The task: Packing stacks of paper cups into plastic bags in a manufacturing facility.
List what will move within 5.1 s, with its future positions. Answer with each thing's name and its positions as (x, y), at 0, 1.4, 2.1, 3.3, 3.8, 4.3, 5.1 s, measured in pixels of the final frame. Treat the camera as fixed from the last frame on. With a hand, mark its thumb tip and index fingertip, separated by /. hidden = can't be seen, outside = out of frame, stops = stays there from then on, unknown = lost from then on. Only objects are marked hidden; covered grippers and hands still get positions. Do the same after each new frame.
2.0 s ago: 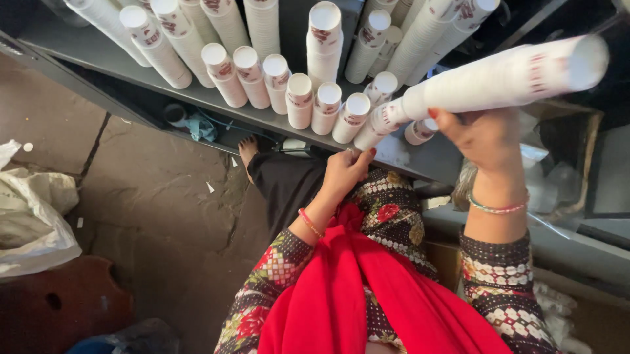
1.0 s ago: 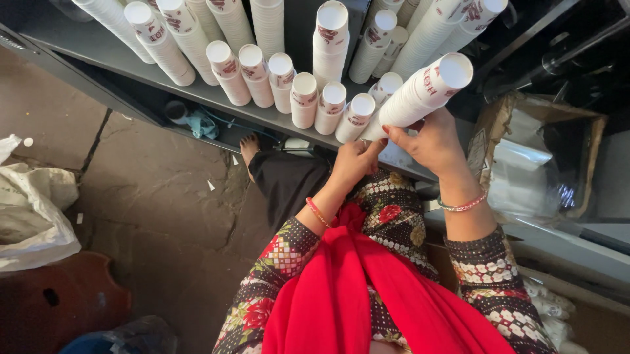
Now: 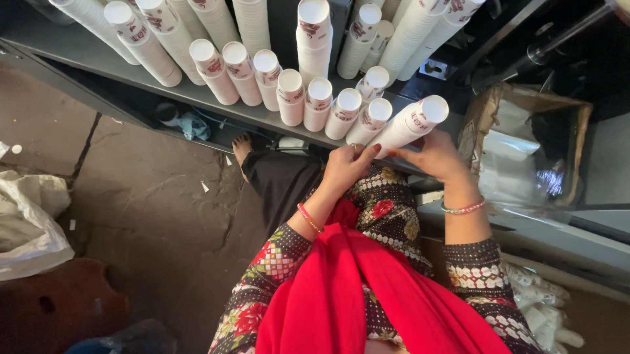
stack of paper cups: (408, 125) (399, 128) (399, 128) (399, 128) (399, 128) (378, 187) (418, 217)
clear plastic bag: hidden hidden (492, 137) (432, 203) (456, 157) (381, 209) (417, 217)
left hand: (377, 147)/(369, 164) (367, 163)/(359, 177) (377, 168)/(368, 181) (387, 165)/(388, 189) (399, 149)/(405, 151) (363, 165)/(363, 162) (419, 209)/(420, 191)
right hand: (396, 153)/(403, 131) (520, 125)/(519, 124) (505, 115)/(511, 116) (406, 184)/(410, 183) (443, 129)/(446, 129) (384, 149)/(384, 144) (428, 220)/(438, 215)

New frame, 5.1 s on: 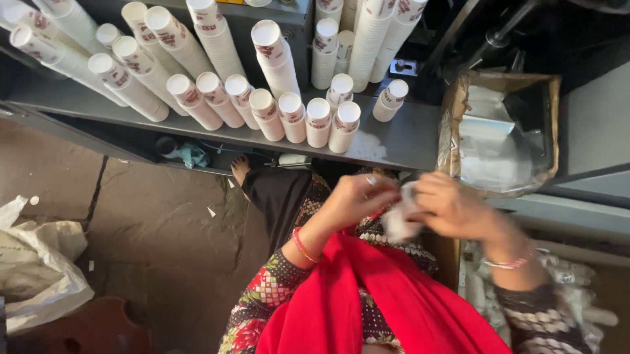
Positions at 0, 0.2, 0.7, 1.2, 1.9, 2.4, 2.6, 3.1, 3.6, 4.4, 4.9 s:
stack of paper cups: (404, 214) (494, 250) hidden hidden hidden hidden hidden hidden hidden hidden hidden
stack of paper cups: (344, 127) (344, 127) (344, 127) (344, 127) (344, 127) (344, 127) (345, 122) (354, 194) (371, 227) hidden hidden
clear plastic bag: (404, 214) (494, 250) hidden hidden hidden hidden hidden hidden hidden hidden hidden
clear plastic bag: hidden hidden (470, 140) (426, 167) (379, 182) (378, 163) (372, 125) (355, 201) (373, 222) hidden hidden
clear plastic bag: hidden hidden hidden hidden hidden hidden hidden hidden hidden (479, 143) (443, 164)
left hand: (397, 206)/(396, 188) (363, 173)/(365, 174) (358, 178)/(358, 179) (391, 159)/(394, 150) (360, 175)/(365, 180) (360, 167)/(361, 166) (330, 130)/(335, 125) (337, 160)/(336, 156) (389, 207)/(385, 190) (370, 176)/(371, 179) (378, 157)/(378, 155)
right hand: (413, 216)/(422, 209) (471, 181)/(472, 182) (472, 109)/(473, 109) (435, 168)/(434, 167) (386, 162)/(382, 171) (374, 141)/(375, 140) (368, 96)/(369, 92) (352, 151)/(351, 149) (386, 178)/(393, 171) (480, 104)/(479, 106) (448, 135)/(442, 138)

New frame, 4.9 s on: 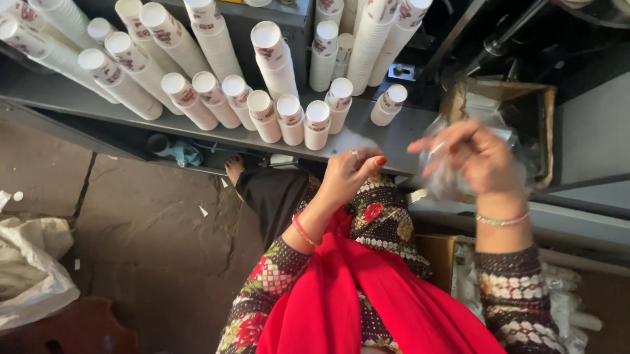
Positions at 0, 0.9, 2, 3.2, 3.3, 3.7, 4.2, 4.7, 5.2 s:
stack of paper cups: (337, 105) (342, 129) (341, 131) (373, 226) (369, 233) (491, 247) hidden hidden hidden
stack of paper cups: (275, 60) (275, 60) (275, 60) (275, 60) (275, 60) (275, 60) (277, 61) (377, 110) (378, 126)
clear plastic bag: (448, 169) (359, 195) (376, 201) (378, 213) (371, 226) (492, 247) hidden hidden hidden
left hand: (381, 159)/(381, 157) (345, 187)/(341, 188) (382, 215)/(381, 212) (381, 206)/(385, 186) (383, 210)/(384, 195) (354, 179)/(352, 178) (331, 178)/(331, 178) (355, 160)/(346, 150) (361, 158)/(346, 141)
right hand: (455, 141)/(448, 144) (345, 131)/(354, 111) (356, 165)/(360, 169) (408, 151)/(411, 149) (400, 160)/(404, 161) (475, 222)/(480, 218) (258, 72)/(270, 17) (379, 106)/(373, 81) (365, 149)/(370, 114)

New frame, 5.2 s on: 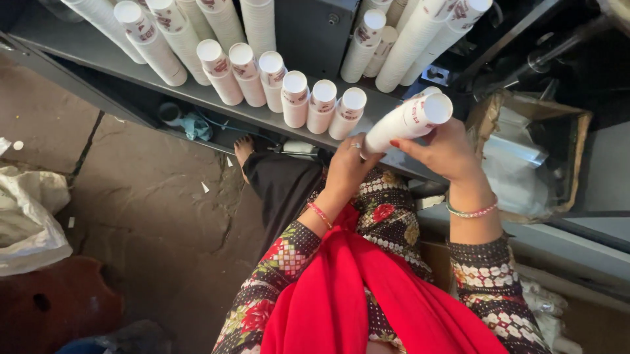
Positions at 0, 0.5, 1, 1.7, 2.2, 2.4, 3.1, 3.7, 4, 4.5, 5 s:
stack of paper cups: (404, 124) (392, 114) (453, 85) (378, 124) (382, 122) (384, 118) (378, 88) stops
stack of paper cups: hidden hidden (375, 120) (370, 70) stops
stack of paper cups: (413, 39) (413, 39) (413, 39) (413, 39) (413, 39) (413, 39) (425, 31) (424, 99) (413, 103) (416, 103) (411, 138)
left hand: (381, 154)/(368, 135) (362, 141)/(360, 152) (378, 137)/(373, 152) (359, 150)/(354, 155) (369, 142)/(365, 157) (369, 139)/(368, 157) (390, 145)/(379, 149) (374, 155)/(362, 160) (366, 153)/(361, 156) (370, 141)/(367, 160) (364, 154)/(359, 170)
right hand: (393, 145)/(402, 110) (382, 136)/(389, 109) (419, 114)/(434, 83) (372, 145)/(382, 123) (384, 139)/(394, 110) (373, 132)/(392, 109) (425, 6)/outside (396, 130)/(407, 99) (384, 127)/(396, 104) (381, 130)/(390, 108) (389, 161)/(401, 135)

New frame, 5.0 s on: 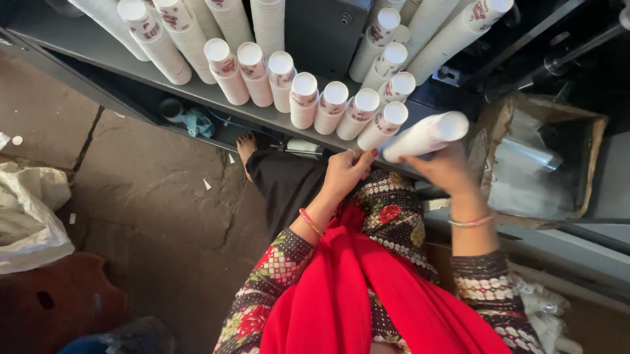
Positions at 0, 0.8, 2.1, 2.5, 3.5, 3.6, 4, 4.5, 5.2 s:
stack of paper cups: (425, 137) (412, 133) (401, 128) (401, 128) (401, 128) (401, 128) (401, 128) (401, 128) (384, 178)
clear plastic bag: hidden hidden (496, 161) (491, 132) (401, 196) (398, 197) (439, 205) (454, 200) (392, 187)
left hand: (375, 152)/(369, 168) (393, 151)/(384, 168) (373, 171)/(364, 183) (388, 162)/(383, 172) (372, 158)/(368, 164) (374, 158)/(370, 166) (393, 167)/(401, 159) (421, 208)/(417, 202) (363, 163)/(362, 156)
right hand: (401, 159)/(414, 133) (405, 143)/(419, 123) (492, 120)/(494, 122) (514, 130)/(518, 127) (421, 201)/(418, 196) (422, 197)/(411, 190) (410, 185)/(412, 184) (401, 160)/(401, 162) (389, 146)/(390, 146)

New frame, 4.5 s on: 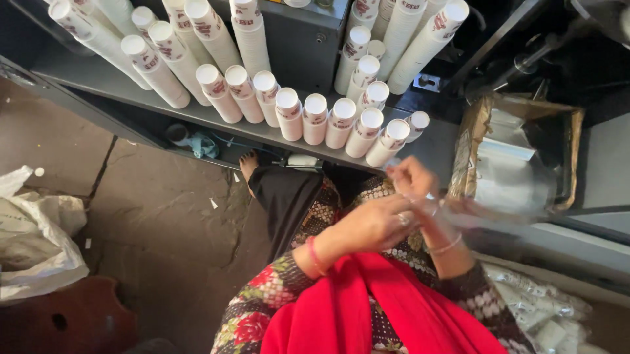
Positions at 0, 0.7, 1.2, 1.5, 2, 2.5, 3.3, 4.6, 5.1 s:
stack of paper cups: (388, 143) (384, 191) (392, 227) (399, 232) hidden hidden hidden hidden hidden
stack of paper cups: (363, 133) (363, 133) (363, 133) (363, 133) (363, 133) (363, 133) (363, 133) (363, 133) (369, 190)
clear plastic bag: (448, 208) (393, 199) (399, 216) (397, 230) hidden hidden hidden hidden hidden
clear plastic bag: hidden hidden hidden hidden (487, 166) (484, 167) (445, 198) (426, 134) (379, 200)
left hand: (414, 216)/(410, 211) (364, 177)/(363, 171) (403, 215)/(412, 193) (409, 219)/(405, 202) (389, 188)/(387, 187) (393, 185)/(390, 185) (422, 178)/(425, 173) (365, 142)/(373, 139) (351, 171)/(354, 168)
right hand: (397, 173)/(397, 174) (387, 160)/(388, 160) (431, 161)/(436, 159) (410, 233)/(422, 223) (495, 127)/(499, 131) (491, 133)/(495, 140) (453, 190)/(452, 187) (409, 122)/(410, 118) (376, 158)/(376, 154)

